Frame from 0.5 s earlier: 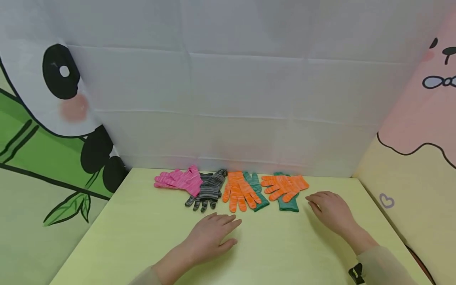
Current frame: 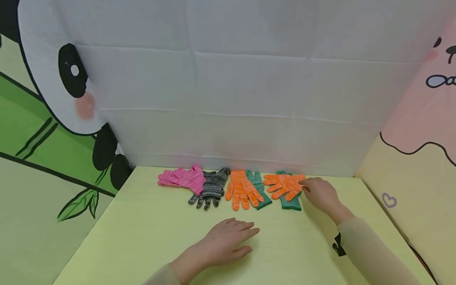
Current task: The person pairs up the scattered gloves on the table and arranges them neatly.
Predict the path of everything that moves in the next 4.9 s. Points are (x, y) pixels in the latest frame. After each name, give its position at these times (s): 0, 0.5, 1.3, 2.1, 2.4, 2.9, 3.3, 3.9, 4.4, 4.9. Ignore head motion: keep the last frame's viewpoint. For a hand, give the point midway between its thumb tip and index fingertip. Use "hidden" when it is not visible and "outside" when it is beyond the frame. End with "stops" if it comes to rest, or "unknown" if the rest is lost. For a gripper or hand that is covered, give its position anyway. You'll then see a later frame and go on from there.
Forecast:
orange knit glove: (288, 184) (285, 184) (284, 184) (286, 183) (292, 175) (300, 165) (298, 173) (302, 186) (311, 191) (333, 210)
right hand: (294, 186) (288, 179) (284, 178) (288, 178) (295, 174) (297, 165) (294, 177) (297, 183) (305, 189) (328, 208)

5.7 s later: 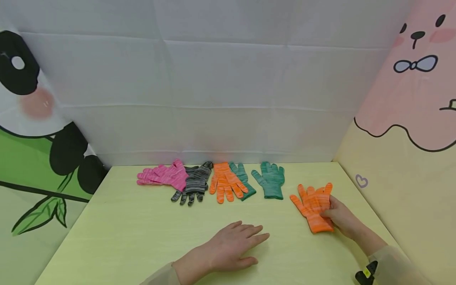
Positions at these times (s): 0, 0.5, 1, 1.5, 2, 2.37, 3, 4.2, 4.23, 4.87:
right hand: (312, 203) (316, 205) (325, 207) (313, 220) (318, 218) (318, 219) (319, 220) stops

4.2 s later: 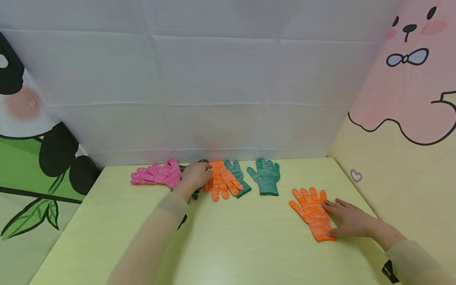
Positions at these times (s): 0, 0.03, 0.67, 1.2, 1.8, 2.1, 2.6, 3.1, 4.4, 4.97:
orange knit glove: (221, 178) (221, 178) (222, 178) (223, 180) (224, 178) (225, 176) (225, 166) (232, 155) (270, 204) (262, 225)
left hand: (206, 169) (206, 170) (206, 174) (206, 167) (210, 164) (213, 161) (212, 155) (217, 144) (257, 199) (246, 242)

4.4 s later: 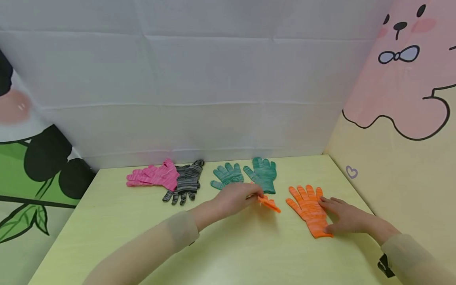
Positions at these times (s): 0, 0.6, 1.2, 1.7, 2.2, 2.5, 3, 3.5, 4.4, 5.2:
orange knit glove: (267, 203) (259, 223) (259, 224) (259, 224) (259, 223) (257, 226) (253, 225) (251, 225) (263, 230) (271, 210)
left hand: (253, 198) (244, 241) (237, 224) (236, 211) (240, 217) (240, 217) (233, 226) (234, 218) (247, 223) (253, 203)

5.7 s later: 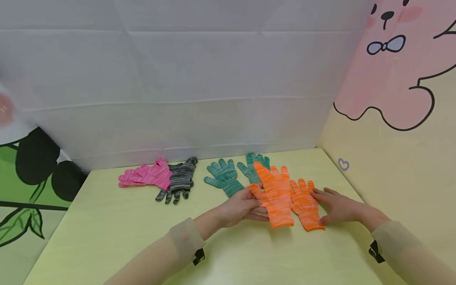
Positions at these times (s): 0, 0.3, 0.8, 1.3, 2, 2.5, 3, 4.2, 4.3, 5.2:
orange knit glove: (276, 195) (290, 191) (302, 193) (304, 194) (307, 202) (306, 203) (305, 203) (303, 199) stops
left hand: (260, 192) (272, 188) (286, 189) (288, 193) (294, 200) (292, 200) (288, 195) (301, 222) stops
right hand: (306, 207) (306, 206) (306, 207) (308, 207) (329, 193) (324, 195) (321, 196) (315, 193) stops

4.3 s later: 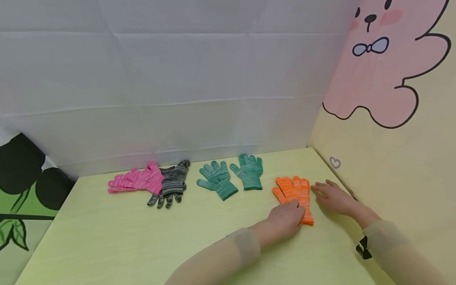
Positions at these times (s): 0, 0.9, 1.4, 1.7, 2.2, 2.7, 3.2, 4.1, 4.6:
left hand: (294, 220) (293, 223) (291, 231) (292, 231) unknown
right hand: (306, 193) (309, 192) (304, 183) (301, 179) (302, 180) (304, 179) (304, 180) (293, 176) (289, 173)

